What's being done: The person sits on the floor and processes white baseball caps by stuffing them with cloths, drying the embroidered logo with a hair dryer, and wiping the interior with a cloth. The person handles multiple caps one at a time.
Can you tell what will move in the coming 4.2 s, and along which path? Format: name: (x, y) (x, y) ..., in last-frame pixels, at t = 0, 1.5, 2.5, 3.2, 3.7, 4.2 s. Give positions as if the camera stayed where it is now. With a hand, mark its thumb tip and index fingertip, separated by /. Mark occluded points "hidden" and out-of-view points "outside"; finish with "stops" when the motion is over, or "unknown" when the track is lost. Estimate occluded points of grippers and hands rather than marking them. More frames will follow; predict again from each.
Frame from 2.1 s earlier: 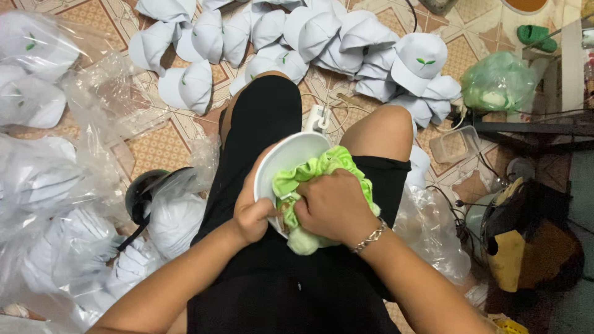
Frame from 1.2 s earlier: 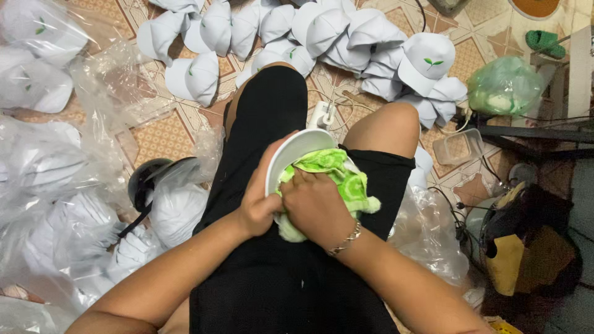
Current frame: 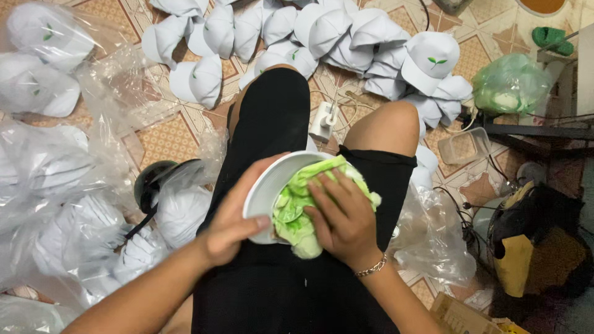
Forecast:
white baseball cap with green sprout logo: (269, 190) (266, 206) (267, 201) (325, 199) (327, 198) (351, 60)
green plush cloth: (314, 199) (318, 195) (315, 197) (379, 210) hidden hidden
left hand: (262, 223)/(283, 160) (256, 212)/(311, 150) (253, 211)/(307, 145) (293, 288)/(367, 251) (253, 218)/(240, 175) (293, 93)/(317, 69)
right hand: (305, 206)/(309, 182) (290, 209)/(277, 184) (290, 217)/(281, 193) (350, 216)/(390, 198) (342, 196)/(386, 162) (353, 93)/(437, 28)

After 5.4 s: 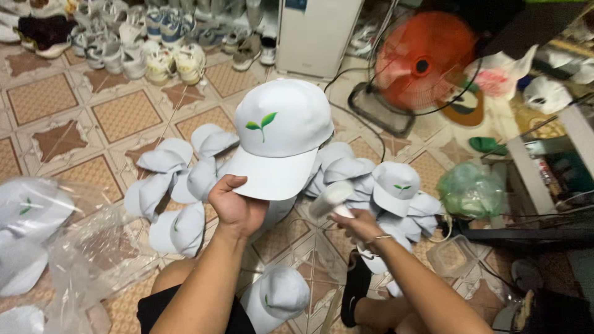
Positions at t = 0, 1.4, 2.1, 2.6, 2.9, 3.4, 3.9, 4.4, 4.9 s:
white baseball cap with green sprout logo: (278, 135) (305, 162) (295, 161) (292, 159) (294, 160) (292, 160) stops
white handheld hair dryer: (334, 201) (387, 186) (365, 189) (360, 190) (367, 185) (360, 190) (358, 192) stops
left hand: (240, 176)/(260, 151) (282, 195)/(298, 176) (281, 195)/(292, 189) (286, 199)/(294, 186) (287, 200)/(294, 188) (288, 202)/(295, 194) (286, 203)/(293, 195) stops
right hand: (334, 216)/(339, 216) (364, 216)/(373, 206) (348, 220)/(354, 210) (344, 225)/(352, 214) (348, 221)/(356, 210) (342, 225)/(348, 218) (340, 230)/(345, 220) (339, 232)/(345, 219) (345, 231)/(351, 216)

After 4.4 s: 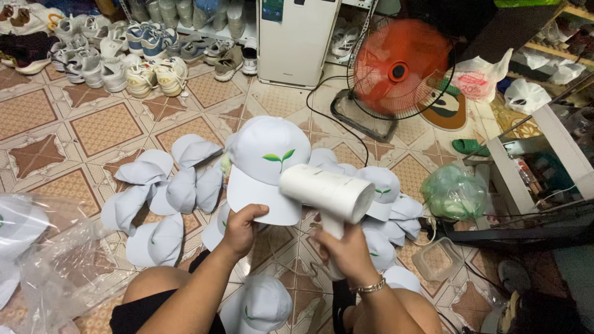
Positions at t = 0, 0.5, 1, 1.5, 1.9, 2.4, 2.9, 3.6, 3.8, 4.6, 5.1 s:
white baseball cap with green sprout logo: (266, 168) (266, 169) (265, 171) (264, 169) (264, 175) (267, 180) (267, 184) (264, 173) (265, 175) (272, 184) (281, 184)
green plush cloth: (226, 164) (225, 163) (227, 166) (224, 165) (226, 170) (230, 172) (231, 174) (223, 166) (225, 165) (241, 159) (263, 158)
white handheld hair dryer: (328, 196) (329, 197) (330, 197) (333, 195) (328, 196) (336, 192) (334, 194) (335, 190) (339, 190) (361, 187) (346, 179)
left hand: (260, 206)/(269, 194) (258, 207)/(267, 197) (254, 208)/(264, 193) (253, 205)/(266, 197) (257, 205)/(268, 202) (256, 210)/(267, 201) (254, 211)/(265, 203) (248, 209)/(260, 201) (250, 213)/(261, 200) (254, 221)/(263, 212) (265, 194)/(269, 183)
right hand: (313, 234)/(320, 221) (319, 233)/(326, 218) (319, 232)/(329, 216) (320, 233)/(328, 219) (317, 231)/(327, 217) (329, 226)/(336, 216) (331, 230)/(337, 211) (326, 227)/(334, 213) (330, 225)/(337, 211) (352, 226)/(355, 209) (349, 199)/(344, 194)

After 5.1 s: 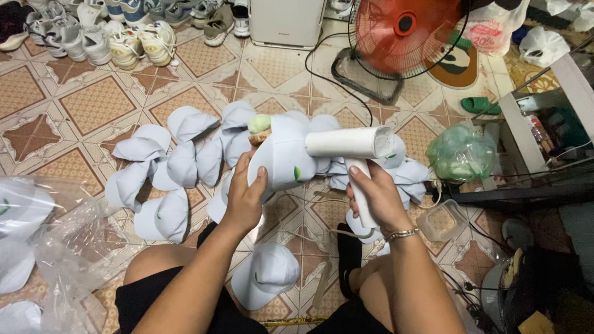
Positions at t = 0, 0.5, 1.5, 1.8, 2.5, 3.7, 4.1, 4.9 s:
white baseball cap with green sprout logo: (280, 156) (277, 153) (279, 160) (276, 157) (264, 160) (267, 159) (264, 159) (259, 157)
green plush cloth: (259, 128) (257, 128) (255, 139) (256, 136) (252, 127) (252, 124) (251, 121) (245, 121)
white handheld hair dryer: (350, 148) (343, 149) (335, 151) (334, 156) (333, 160) (342, 155) (345, 154) (337, 158)
left hand: (263, 168)/(268, 155) (258, 168)/(269, 162) (264, 174)/(269, 178) (258, 171)/(269, 170) (245, 170)/(262, 174) (236, 166)/(255, 166) (229, 164)/(250, 160) (226, 165)/(246, 163)
right hand: (353, 169)/(349, 164) (351, 169)/(343, 174) (335, 175)/(332, 174) (342, 179)/(336, 175) (347, 180)/(338, 172) (354, 175)/(344, 174) (358, 174)/(347, 171) (350, 179)/(341, 173)

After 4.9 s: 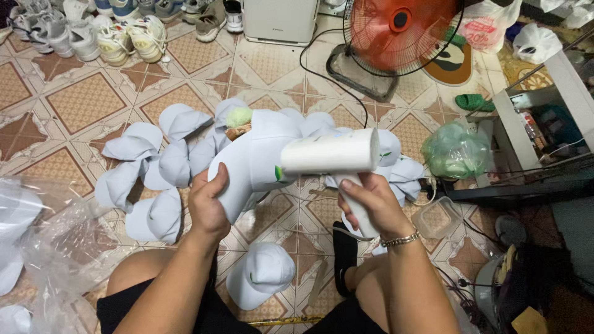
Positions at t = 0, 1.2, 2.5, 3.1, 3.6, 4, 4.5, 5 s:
white baseball cap with green sprout logo: (253, 158) (258, 161) (251, 161) (286, 166) (294, 168) (265, 150) (255, 151) (253, 148)
green plush cloth: (239, 121) (245, 128) (231, 124) (259, 151) (280, 171) (296, 187) (299, 182) (294, 184)
white handheld hair dryer: (332, 158) (324, 159) (327, 156) (370, 133) (380, 136) (370, 142) (336, 158) (337, 158)
left hand: (220, 166)/(241, 163) (233, 169)/(254, 171) (216, 163)/(238, 157) (229, 164)/(255, 155) (290, 197)/(293, 186) (255, 178)/(258, 158) (255, 191)/(259, 169) (257, 191)/(259, 181)
right hand: (346, 179)/(337, 173) (334, 183)/(328, 179) (340, 178)/(331, 175) (340, 157)/(345, 152) (349, 152)/(353, 147) (348, 161)/(350, 162) (323, 180)/(325, 179) (326, 184)/(329, 186)

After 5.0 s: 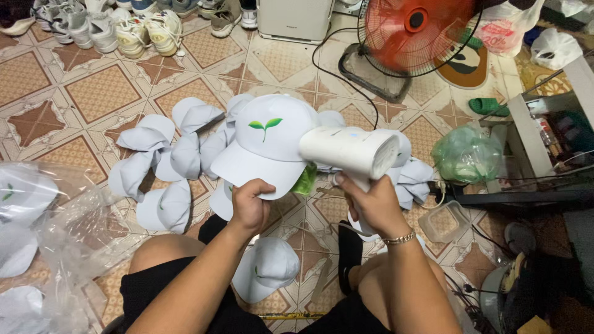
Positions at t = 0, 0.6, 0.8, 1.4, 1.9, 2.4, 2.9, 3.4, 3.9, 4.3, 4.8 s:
white baseball cap with green sprout logo: (265, 142) (262, 138) (260, 137) (261, 138) (252, 134) (252, 134) (254, 136) (251, 134) (253, 134) (259, 141) (260, 142)
green plush cloth: (304, 180) (300, 175) (295, 180) (297, 179) hidden hidden hidden hidden (290, 177) (291, 184) (294, 183)
white handheld hair dryer: (350, 155) (345, 156) (333, 167) (346, 156) (325, 166) (335, 157) (326, 165) (334, 159) stops
left hand: (267, 185)/(270, 175) (264, 184)/(266, 172) (265, 184)/(266, 173) (269, 191)/(272, 191) (274, 193)/(278, 193) (276, 194)/(280, 193) (277, 194)/(280, 193) (272, 193)/(274, 194) (270, 191)/(273, 193) (270, 194)/(274, 198) (268, 194)/(273, 198)
right hand: (337, 180)/(340, 183) (332, 185)/(338, 189) (329, 193)/(332, 184) (330, 179)/(333, 184) (316, 185)/(319, 184) (319, 181)/(322, 183) (315, 187)/(320, 183) (317, 185)/(322, 185) (317, 188)/(325, 185) (320, 188)/(327, 183) (326, 189)/(332, 184)

